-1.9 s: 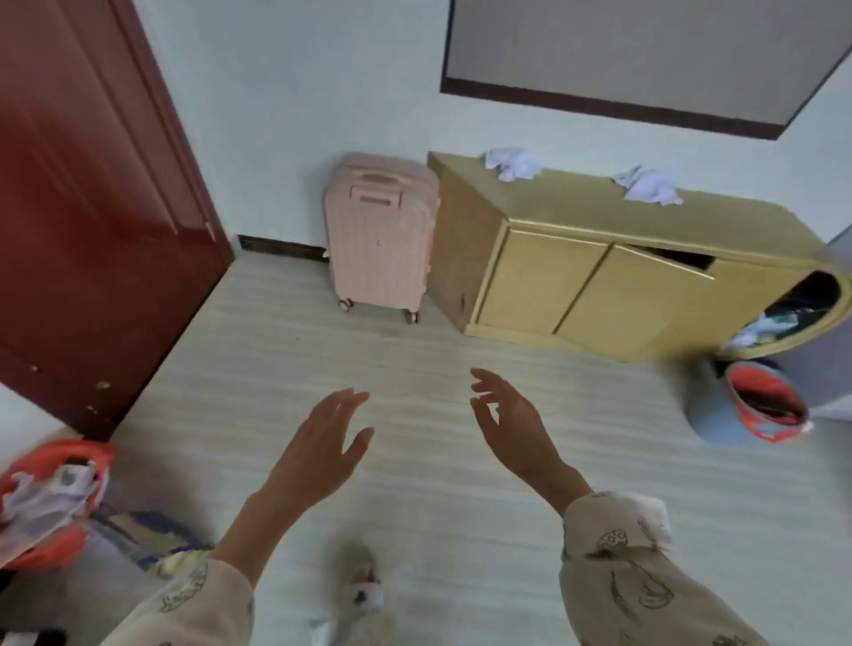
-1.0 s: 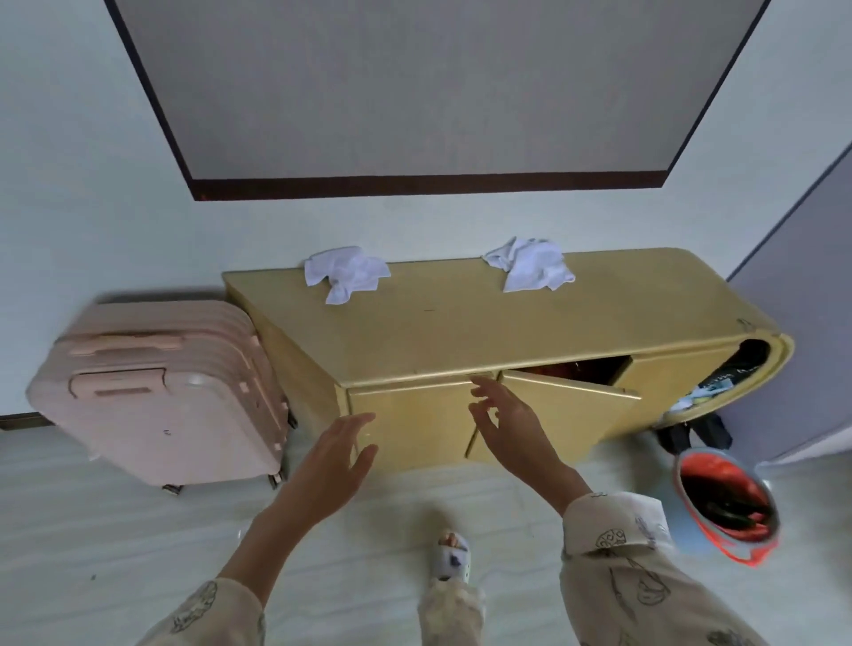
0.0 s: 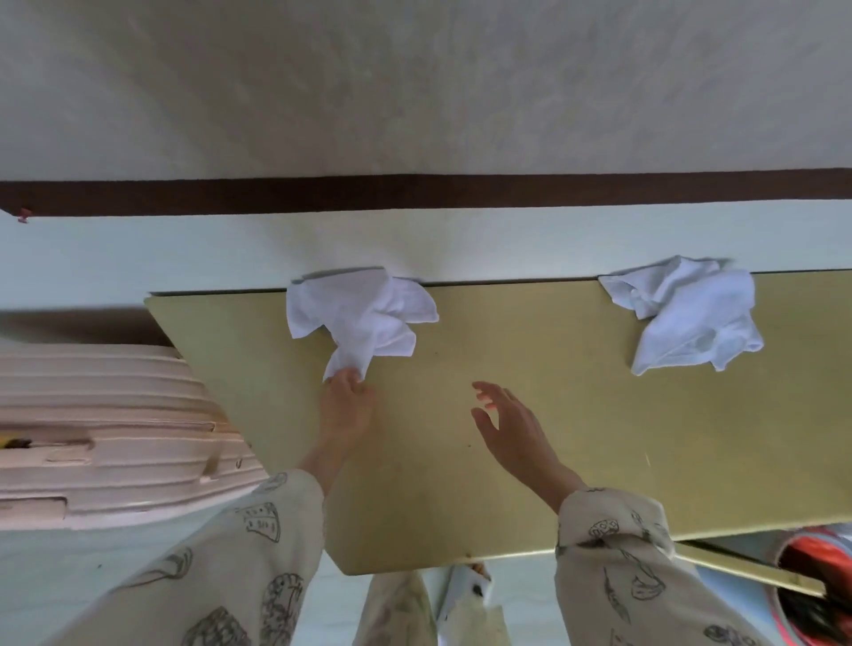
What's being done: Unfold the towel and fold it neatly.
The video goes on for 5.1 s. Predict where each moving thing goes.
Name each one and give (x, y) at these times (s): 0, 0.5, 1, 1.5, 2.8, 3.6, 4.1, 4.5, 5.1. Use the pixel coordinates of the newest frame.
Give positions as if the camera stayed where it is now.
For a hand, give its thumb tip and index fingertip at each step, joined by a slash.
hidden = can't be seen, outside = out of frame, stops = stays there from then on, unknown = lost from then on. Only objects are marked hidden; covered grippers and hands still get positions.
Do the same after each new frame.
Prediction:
small white towel: (366, 324) (391, 319) (456, 424) (541, 416) (512, 456) (495, 433) stops
left hand: (366, 382)/(364, 384) (384, 327)/(379, 337) (482, 340)/(489, 339) (527, 342)/(517, 352) (424, 473)/(416, 482) (420, 390)/(418, 389) (425, 380)/(421, 386) (438, 382)/(435, 381) (478, 386)/(475, 388)
right hand: (475, 409)/(473, 383) (458, 349)/(452, 322) (491, 404)/(462, 344) (583, 430)/(595, 404) (604, 465)/(616, 487) (573, 399)/(574, 404) (574, 391)/(570, 399) (548, 391)/(550, 387) (517, 382)/(513, 384)

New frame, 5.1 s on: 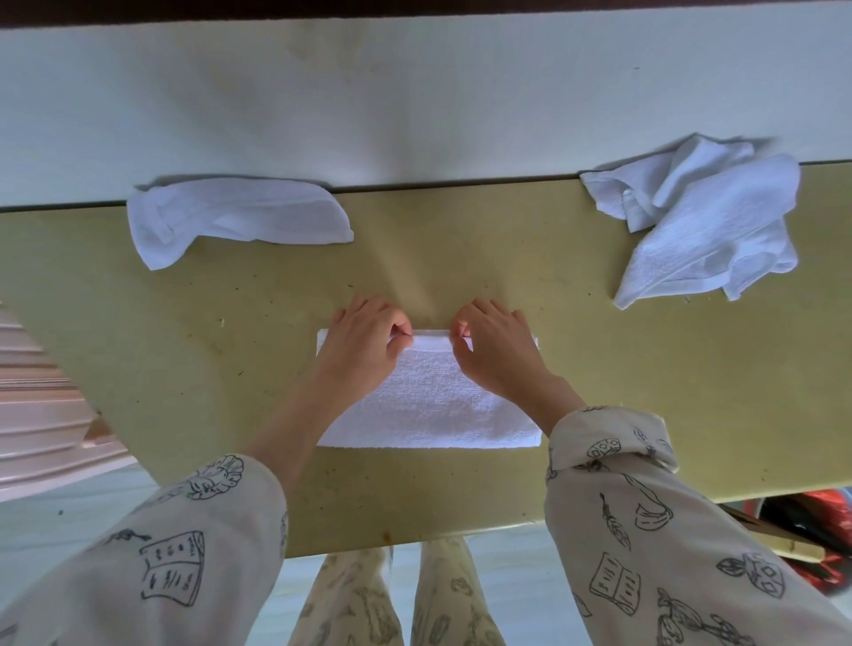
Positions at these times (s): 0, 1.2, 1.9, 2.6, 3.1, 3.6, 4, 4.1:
small white towel: (429, 390) (426, 385) (424, 383) (423, 385) (495, 388) (477, 363) (503, 388) (492, 388)
left hand: (406, 329)/(403, 330) (395, 373)/(401, 336) (333, 362)/(291, 360) (330, 360)/(324, 354) (484, 358)/(481, 351) (519, 369)/(519, 352) (482, 382)/(510, 365) (460, 393)/(477, 367)
right hand: (457, 322)/(455, 324) (448, 377)/(455, 336) (437, 389)/(455, 337) (439, 384)/(453, 336) (552, 388)/(533, 383) (549, 388)/(529, 382) (548, 394)/(533, 386) (547, 397)/(538, 392)

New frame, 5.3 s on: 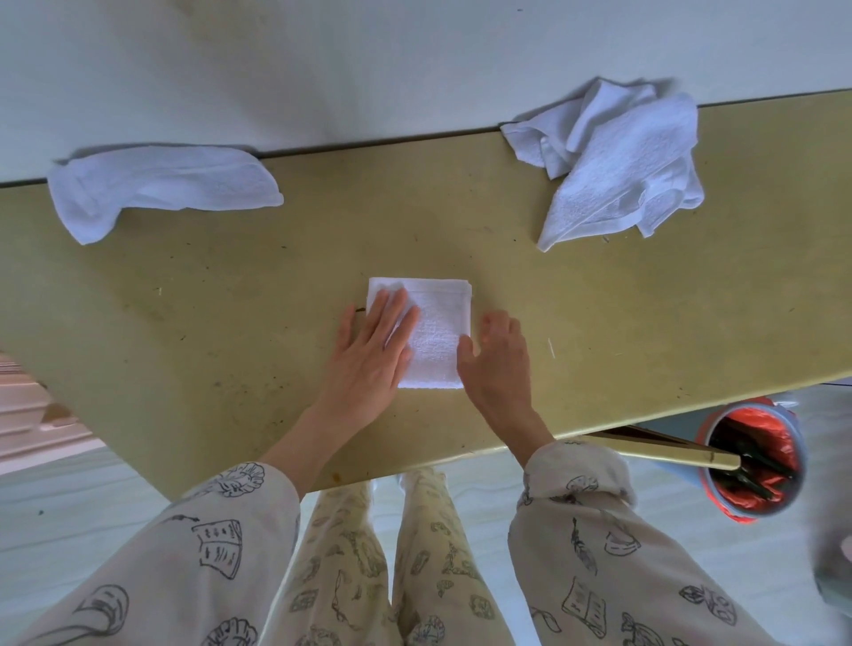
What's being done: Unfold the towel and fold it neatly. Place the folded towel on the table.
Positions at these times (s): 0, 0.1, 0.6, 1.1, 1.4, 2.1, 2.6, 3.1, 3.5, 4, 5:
small white towel: (423, 333) (425, 332) (416, 333) (415, 330) (418, 331) (204, 472) hidden hidden hidden hidden hidden
left hand: (402, 343)/(409, 306) (405, 345)/(408, 304) (411, 360)/(401, 298) (386, 340)/(351, 333) (390, 337)/(384, 337) (204, 446)/(171, 438) unknown
right hand: (469, 337)/(478, 324) (455, 329)/(459, 297) (434, 335)/(443, 293) (432, 371)/(429, 336) (435, 387)/(431, 347) (283, 371)/(292, 342) unknown

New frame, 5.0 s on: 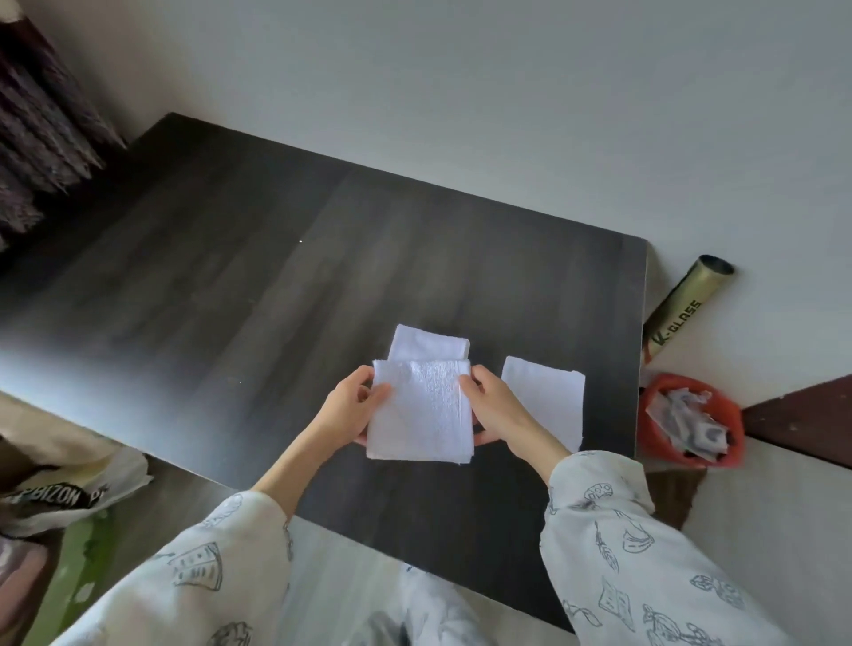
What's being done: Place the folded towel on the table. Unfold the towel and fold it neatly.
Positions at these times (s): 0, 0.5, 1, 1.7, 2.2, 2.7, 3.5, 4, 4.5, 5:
small white towel: (421, 410) (424, 361) (424, 363) (409, 367) hidden hidden hidden hidden hidden hidden
left hand: (387, 383)/(388, 389) (399, 340)/(399, 340) (400, 344)/(392, 339) (503, 417)/(512, 418) outside unknown
right hand: (462, 373)/(453, 376) (462, 350)/(460, 351) (462, 355)/(467, 359) (611, 495)/(622, 483) unknown

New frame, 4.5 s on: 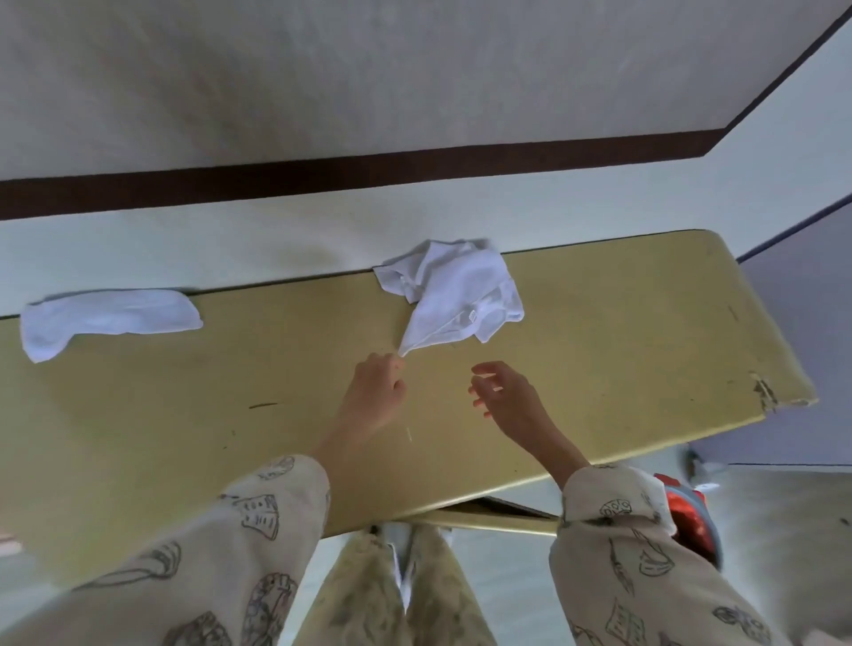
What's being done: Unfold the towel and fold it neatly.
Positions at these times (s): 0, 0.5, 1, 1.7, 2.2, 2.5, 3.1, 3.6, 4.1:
small white towel: (455, 298) (461, 295) (420, 313) (274, 270) (298, 423) (306, 420) (311, 413) stops
left hand: (390, 380)/(398, 367) (413, 336)/(417, 335) (391, 253)/(401, 251) (108, 251)/(114, 247) (211, 473)/(205, 477) (212, 430)/(218, 431) (226, 389)/(224, 392) (225, 389)/(219, 393) (217, 385)/(213, 385)
right hand: (475, 378)/(469, 372) (495, 342)/(485, 336) (460, 271)/(456, 275) (360, 244)/(360, 248) (382, 438)/(384, 439) (373, 396)/(381, 396) (375, 356)/(375, 359) (379, 353)/(382, 352) (382, 350)/(384, 348)

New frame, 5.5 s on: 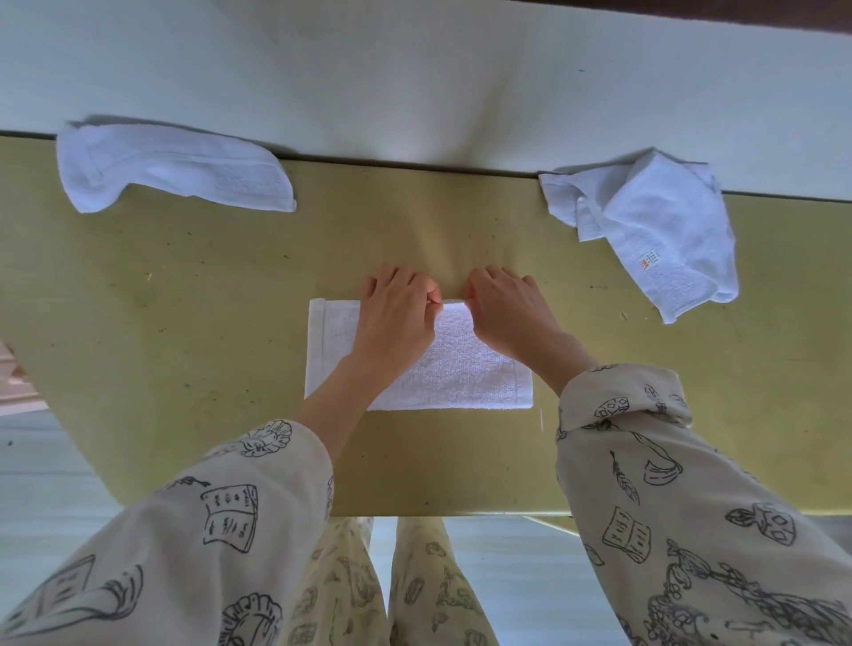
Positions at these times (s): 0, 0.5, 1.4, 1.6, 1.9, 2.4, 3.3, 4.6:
small white towel: (429, 360) (426, 358) (424, 355) (431, 355) (415, 354) (417, 353) (439, 345) (471, 339)
left hand: (430, 298)/(431, 297) (431, 291)/(425, 294) (399, 303)/(412, 281) (413, 347)/(420, 313) (366, 334)/(362, 296) (331, 333)/(301, 329) (389, 302)/(382, 277) (448, 387)/(450, 348)
right hand: (476, 290)/(472, 291) (474, 295)/(475, 297) (501, 292)/(501, 277) (459, 348)/(461, 313) (456, 350)/(465, 308) (455, 349)/(466, 305) (503, 352)/(490, 338) (526, 327)/(517, 320)

